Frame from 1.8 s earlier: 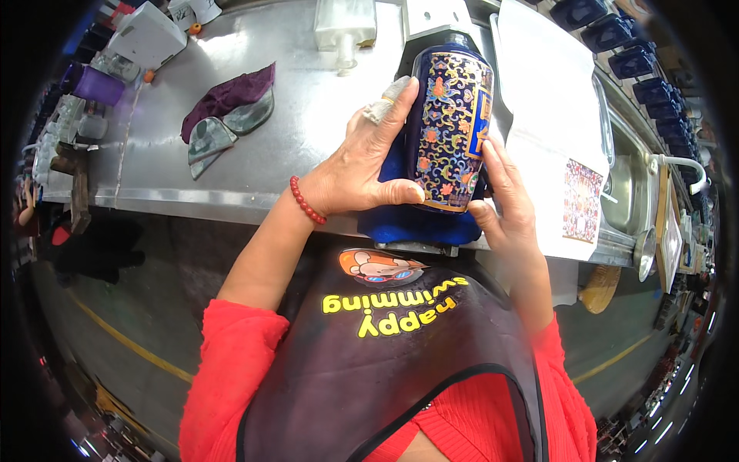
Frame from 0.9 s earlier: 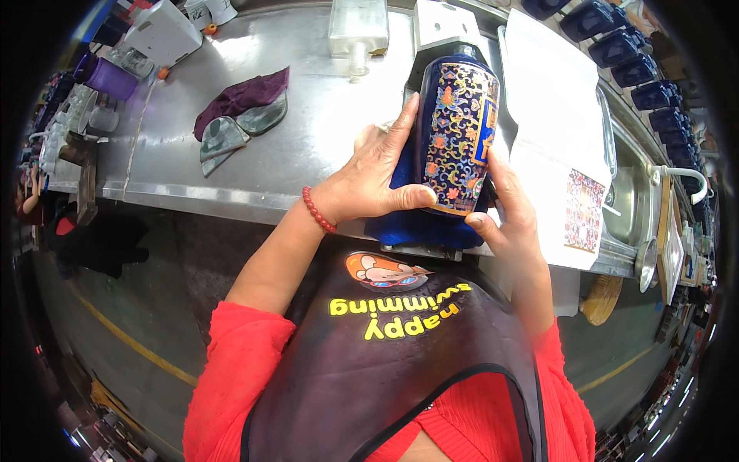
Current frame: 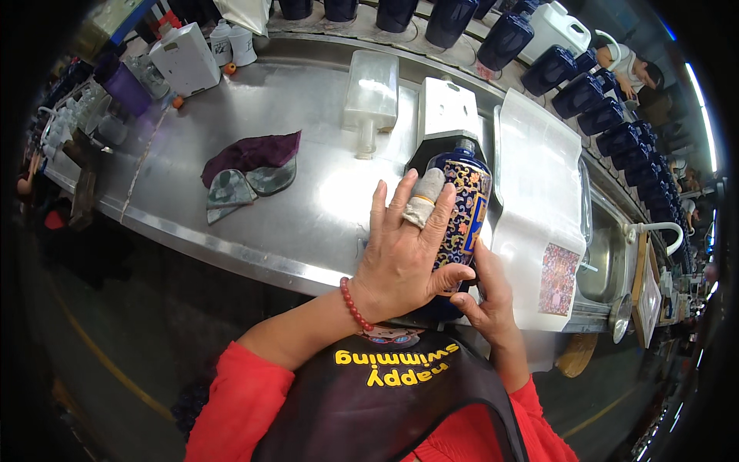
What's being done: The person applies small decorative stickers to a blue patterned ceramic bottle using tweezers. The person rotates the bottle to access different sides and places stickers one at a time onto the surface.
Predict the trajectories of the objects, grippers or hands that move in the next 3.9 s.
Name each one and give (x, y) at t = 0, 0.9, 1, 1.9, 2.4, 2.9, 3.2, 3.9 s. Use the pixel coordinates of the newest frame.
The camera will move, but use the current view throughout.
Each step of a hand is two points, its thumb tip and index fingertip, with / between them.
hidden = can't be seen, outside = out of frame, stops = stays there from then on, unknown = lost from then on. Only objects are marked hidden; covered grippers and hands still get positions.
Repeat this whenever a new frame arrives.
left hand: (471, 281)/(447, 189) (478, 249)/(460, 160) (459, 228)/(429, 152) (446, 288)/(440, 209) (454, 278)/(445, 201) (453, 272)/(440, 191) (457, 261)/(443, 178) (457, 250)/(455, 172)
right hand: (446, 297)/(473, 240) (443, 299)/(471, 242) (443, 298)/(471, 240) (510, 244)/(509, 229) (509, 240)/(507, 226) stops

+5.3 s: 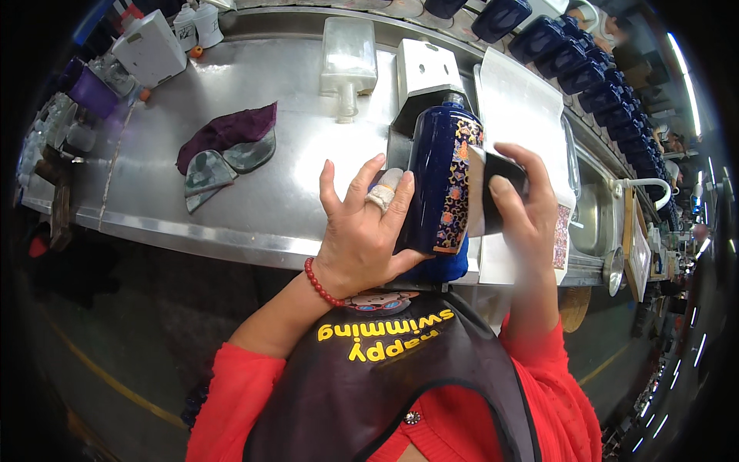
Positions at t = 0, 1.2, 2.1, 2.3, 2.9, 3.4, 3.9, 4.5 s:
black squeegee with pale edge: (493, 191) (499, 229) (456, 258) (446, 273) (446, 177) (475, 181) (444, 243) (484, 161)
left hand: (430, 251)/(406, 177) (425, 252)/(404, 172) (426, 243)/(393, 167) (424, 243)/(393, 167) (418, 254)/(392, 176) (418, 253)/(398, 179) (423, 256)/(396, 174) (429, 252)/(401, 172)
right hand: (497, 173)/(497, 144) (495, 221)/(503, 198) (468, 270)/(466, 255) (462, 277)/(457, 265) (467, 189)/(458, 171) (485, 211)/(483, 182) (456, 250)/(453, 233) (487, 138)/(487, 117)

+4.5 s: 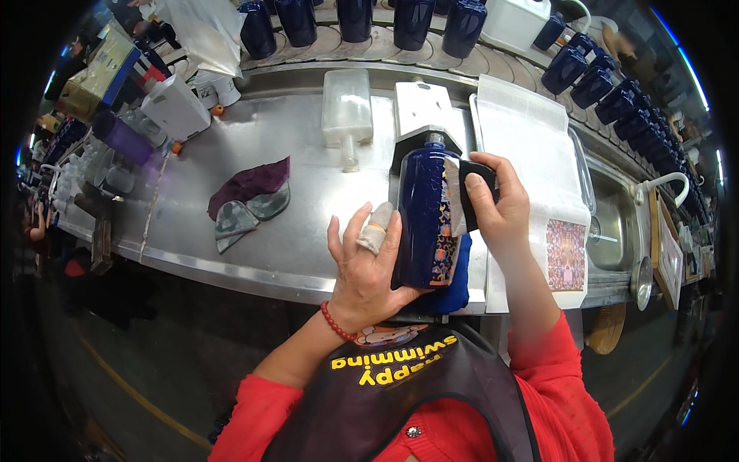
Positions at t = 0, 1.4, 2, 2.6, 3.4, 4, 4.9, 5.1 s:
dark blue ceramic bottle: (427, 214) (421, 213) (416, 213) (426, 214) (433, 195) (439, 176) (439, 176) (431, 211)
floral patterned decal sheet: (566, 255) (564, 251) (586, 231) (605, 226) (505, 250) (429, 256) (429, 223) (430, 225)
left hand: (428, 285)/(393, 213) (413, 282)/(370, 208) (406, 284)/(368, 217) (422, 283)/(390, 217) (513, 256)/(524, 193) (418, 202)/(402, 198) (402, 176)/(392, 156) (426, 237)/(408, 175)
right hand: (469, 171)/(469, 150) (587, 231)/(590, 229) (598, 221)/(604, 230) (626, 206)/(628, 208) (542, 224)/(556, 222) (480, 199)/(486, 208) (466, 186)/(473, 160) (443, 229)/(459, 178)

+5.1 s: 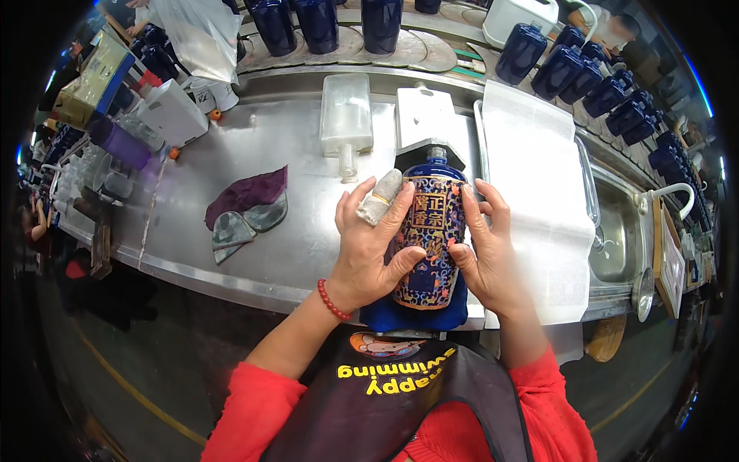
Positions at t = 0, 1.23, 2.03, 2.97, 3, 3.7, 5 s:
floral patterned decal sheet: (430, 243) (430, 236) (434, 242) (432, 235) (431, 236) (443, 235) (444, 228)
left hand: (425, 255)/(408, 190) (420, 302)/(398, 222) (433, 298)/(400, 222) (433, 284)/(396, 195) (431, 292)/(393, 198) (428, 309)/(390, 234) (448, 299)/(414, 214)
right hand: (443, 246)/(462, 193) (456, 261)/(467, 195) (455, 276)/(473, 201) (455, 254)/(472, 182) (456, 255)/(474, 183) (454, 266)/(472, 190) (470, 257)/(494, 187)

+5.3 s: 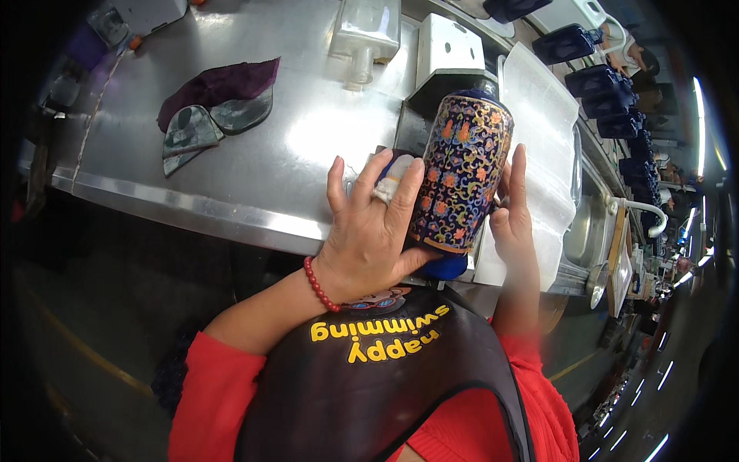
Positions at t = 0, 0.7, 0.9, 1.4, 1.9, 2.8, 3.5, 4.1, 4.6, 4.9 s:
floral patterned decal sheet: (469, 176) (469, 174) (468, 174) (467, 177) (468, 178) (459, 175) (457, 176) (453, 178) stops
left hand: (438, 262)/(419, 161) (421, 268)/(406, 190) (426, 272)/(408, 193) (436, 243)/(408, 168) (442, 234)/(412, 157) (426, 251)/(415, 158) (433, 239)/(451, 144) (444, 209)/(453, 102) (444, 217)/(447, 99) (443, 209)/(445, 105)
right hand: (499, 213)/(517, 146) (474, 240)/(500, 160) (469, 243)/(497, 160) (472, 247)/(501, 159) (466, 247)/(498, 158) (468, 236)/(502, 162) (452, 247)/(488, 163) (450, 220)/(499, 129) (455, 222)/(498, 131) (453, 217)/(493, 133)

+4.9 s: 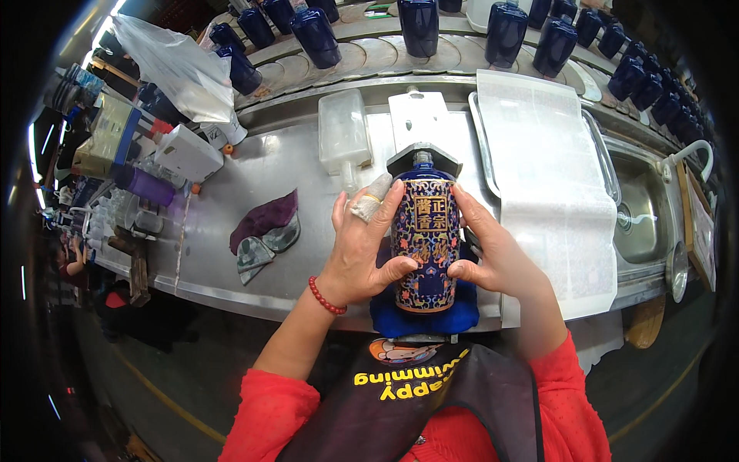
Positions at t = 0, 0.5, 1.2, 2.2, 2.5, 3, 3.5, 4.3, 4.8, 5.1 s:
black squeegee with pale edge: hidden (472, 244) hidden hidden (440, 242) (406, 228) hidden hidden hidden hidden
floral patterned decal sheet: (424, 244) (426, 240) (426, 240) (425, 243) (419, 242) (420, 247) (421, 241) (420, 238) (411, 235) (409, 235)
left hand: (419, 272)/(398, 188) (409, 293)/(397, 181) (407, 296)/(398, 182) (410, 296)/(399, 185) (411, 297)/(379, 183) (434, 304)/(385, 236) (428, 308)/(381, 236) (429, 308)/(387, 235) (413, 305)/(419, 274) (406, 300)/(422, 287)
right hand: (443, 275)/(454, 187) (451, 296)/(454, 183) (449, 299)/(457, 181) (456, 284)/(457, 187) (447, 240)/(448, 221) (410, 241)/(427, 239) (486, 214)/(471, 181) (448, 305)/(467, 228) (442, 305)/(451, 259) (442, 303)/(446, 262)

